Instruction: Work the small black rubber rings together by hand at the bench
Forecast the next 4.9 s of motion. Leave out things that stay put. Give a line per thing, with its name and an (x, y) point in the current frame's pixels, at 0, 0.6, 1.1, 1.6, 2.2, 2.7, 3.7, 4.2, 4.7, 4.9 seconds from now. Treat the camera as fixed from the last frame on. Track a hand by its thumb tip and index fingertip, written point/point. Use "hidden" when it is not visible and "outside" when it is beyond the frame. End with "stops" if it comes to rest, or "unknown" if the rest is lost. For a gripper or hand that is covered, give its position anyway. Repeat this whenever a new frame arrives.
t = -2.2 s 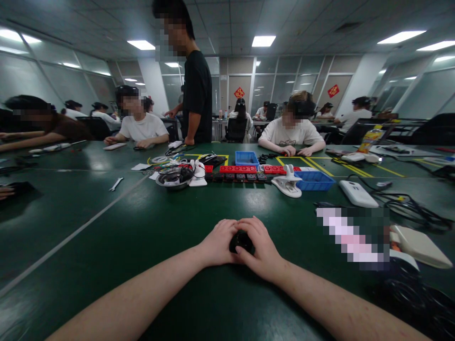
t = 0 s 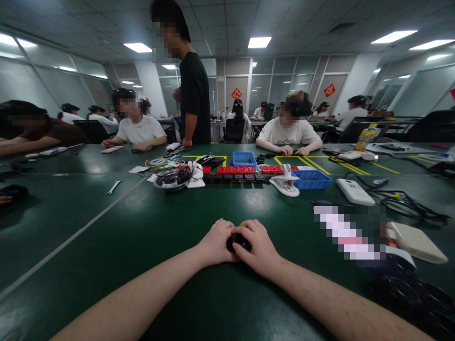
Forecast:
left hand: (241, 257)/(240, 239) (239, 263)/(244, 238) (243, 261)/(237, 242) (238, 259)/(241, 246) (244, 267)/(246, 230) (244, 261)/(237, 242) (243, 264)/(243, 232) (242, 258)/(241, 238) (238, 261)/(239, 245) (239, 260)/(239, 236)
right hand: (237, 244)/(232, 235) (243, 258)/(231, 262) (232, 245)/(239, 237) (244, 253)/(235, 259) (237, 244)/(234, 226) (233, 244)/(237, 236) (235, 246)/(234, 228) (234, 244)/(237, 235) (243, 255)/(239, 265) (243, 257)/(239, 269)

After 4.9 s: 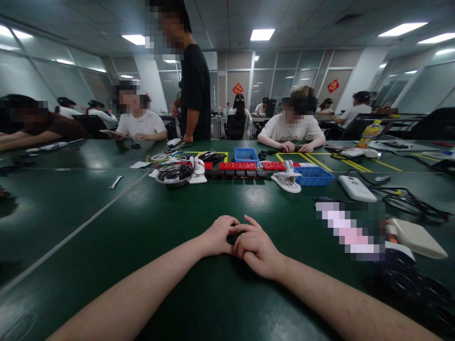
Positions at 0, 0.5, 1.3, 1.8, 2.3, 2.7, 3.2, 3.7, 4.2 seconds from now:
black rubber ring base: (232, 240) (241, 240) (237, 241) (235, 242) (242, 241) (238, 242) (236, 243) (236, 238) (231, 225)
black rubber ring cap: (237, 236) (245, 236) (243, 240) (240, 239) (245, 237) (243, 240) (242, 245) (244, 236) (252, 224)
left hand: (241, 253)/(242, 230) (250, 261)/(244, 231) (242, 256)/(243, 242) (243, 259)/(248, 234) (250, 260)/(242, 236) (242, 256)/(244, 237) (240, 258)/(247, 233) (240, 250)/(240, 238) (239, 233)/(236, 215)
right hand: (246, 250)/(243, 262) (236, 237)/(243, 230) (244, 242)/(235, 241) (247, 251)/(241, 255) (236, 240)/(244, 233) (243, 244)/(235, 236) (239, 255)/(230, 248) (237, 241)/(236, 228) (252, 228)/(253, 223)

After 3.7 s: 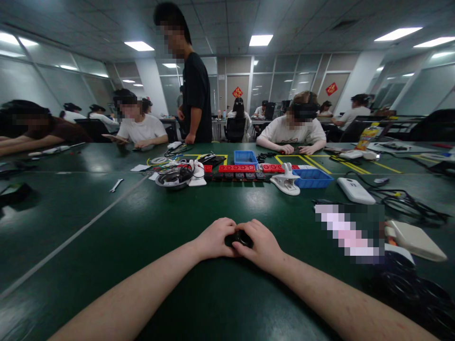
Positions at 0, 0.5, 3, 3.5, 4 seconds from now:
black rubber ring base: (234, 241) (229, 227) hidden hidden outside
black rubber ring cap: (242, 239) (251, 226) stops
left hand: (239, 253)/(238, 241) (238, 236)/(234, 218) unknown
right hand: (236, 244)/(235, 231) (251, 231)/(251, 226) (246, 233)/(243, 220) (246, 233)/(243, 221) (246, 225)/(245, 215)

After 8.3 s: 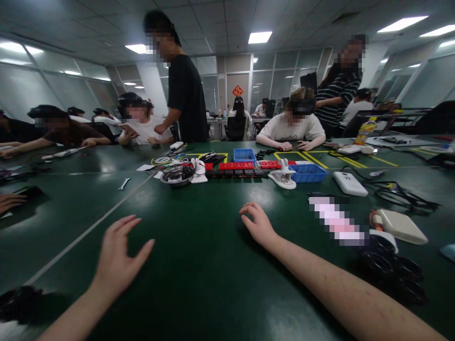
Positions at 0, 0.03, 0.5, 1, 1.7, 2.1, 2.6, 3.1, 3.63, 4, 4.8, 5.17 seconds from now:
black rubber ring assembly: (378, 252) (378, 252) (378, 252) (367, 250) (234, 233) (233, 218) (231, 225) stops
left hand: (165, 239)/(157, 216) (165, 239)/(157, 216) (241, 249)/(240, 227) unknown
right hand: (245, 215)/(240, 215) (245, 215)/(239, 214) (362, 191)/(362, 185) (357, 236)/(363, 238) (231, 222)/(242, 225) (229, 217)/(233, 212) (240, 226)/(225, 224) (239, 221)/(226, 216) (228, 222)/(234, 215) (234, 221)/(228, 214) (228, 221)/(232, 208) (230, 221)/(230, 215)

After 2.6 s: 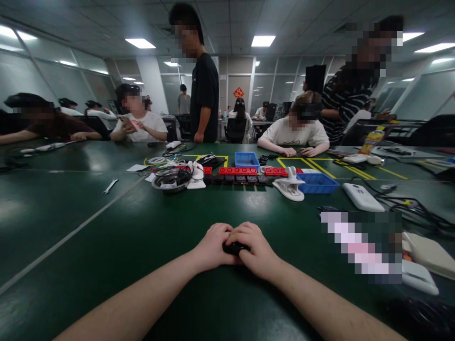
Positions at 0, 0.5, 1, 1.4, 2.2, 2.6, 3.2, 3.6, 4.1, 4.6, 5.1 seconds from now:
left hand: (240, 261)/(238, 243) (242, 261)/(240, 241) (238, 255)/(234, 238) (237, 255)/(237, 237) (241, 260)/(238, 230) (239, 258)/(237, 240) (237, 258)/(240, 235) (244, 266)/(238, 236) (240, 258)/(239, 240) (236, 257)/(241, 235) (242, 261)/(239, 230)
right hand: (245, 251)/(227, 248) (245, 247)/(229, 240) (231, 246)/(237, 235) (237, 244)/(230, 235) (231, 245)/(236, 227) (233, 244)/(233, 236) (236, 253)/(229, 240) (232, 241)/(238, 228) (234, 242)/(237, 239) (239, 254)/(229, 246) (233, 241)/(237, 228)

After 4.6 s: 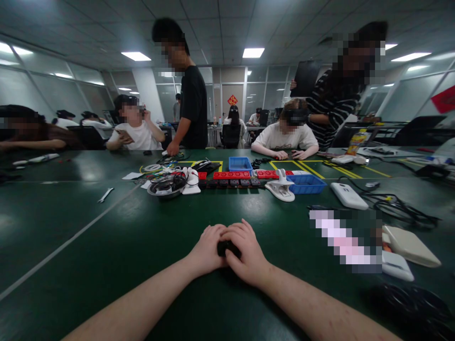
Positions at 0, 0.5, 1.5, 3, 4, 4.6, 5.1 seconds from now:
left hand: (229, 257)/(233, 235) (234, 260)/(232, 231) (230, 261)/(235, 245) (231, 261)/(234, 247) (234, 259)/(233, 244) (230, 261)/(233, 248) (235, 263)/(235, 237)
right hand: (231, 252)/(221, 245) (225, 241)/(229, 228) (232, 256)/(225, 264) (230, 249)/(225, 250) (225, 241)/(232, 237) (232, 253)/(227, 260) (224, 246)/(228, 238)

